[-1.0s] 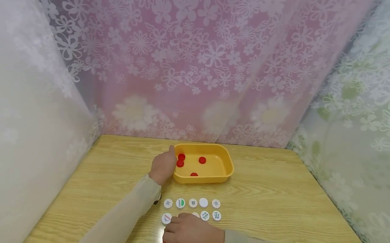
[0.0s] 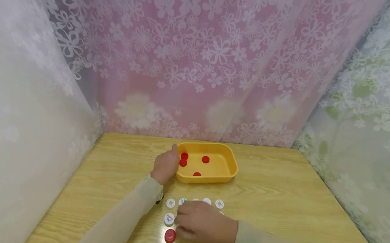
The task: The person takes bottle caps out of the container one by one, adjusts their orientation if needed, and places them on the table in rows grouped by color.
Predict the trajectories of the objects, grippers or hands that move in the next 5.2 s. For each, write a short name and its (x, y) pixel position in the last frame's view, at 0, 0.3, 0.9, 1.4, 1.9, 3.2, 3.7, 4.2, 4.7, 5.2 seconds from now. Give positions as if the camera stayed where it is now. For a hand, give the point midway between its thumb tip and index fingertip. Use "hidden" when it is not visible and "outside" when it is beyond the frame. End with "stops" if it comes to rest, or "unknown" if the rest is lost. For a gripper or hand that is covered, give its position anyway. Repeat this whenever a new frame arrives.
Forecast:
red bottle cap: (206, 159) (206, 159) (206, 165) (190, 205) (185, 235) (185, 231) stops
red bottle cap: (197, 174) (197, 174) (197, 174) (197, 174) (197, 174) hidden (206, 166) (204, 194) (201, 234) (196, 231)
right hand: (183, 222) (211, 161) (210, 166) (194, 202) (188, 237) (202, 171) (210, 167) (209, 166) (201, 238) (199, 229)

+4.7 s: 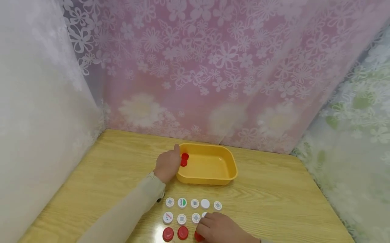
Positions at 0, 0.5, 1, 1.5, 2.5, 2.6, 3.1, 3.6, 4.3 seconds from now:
red bottle cap: (183, 163) (183, 163) (183, 163) (190, 160) (207, 234) (208, 232) stops
right hand: (199, 239) (198, 230) (191, 163) (194, 161) (214, 238) (214, 238) (214, 211) (198, 156) (194, 162)

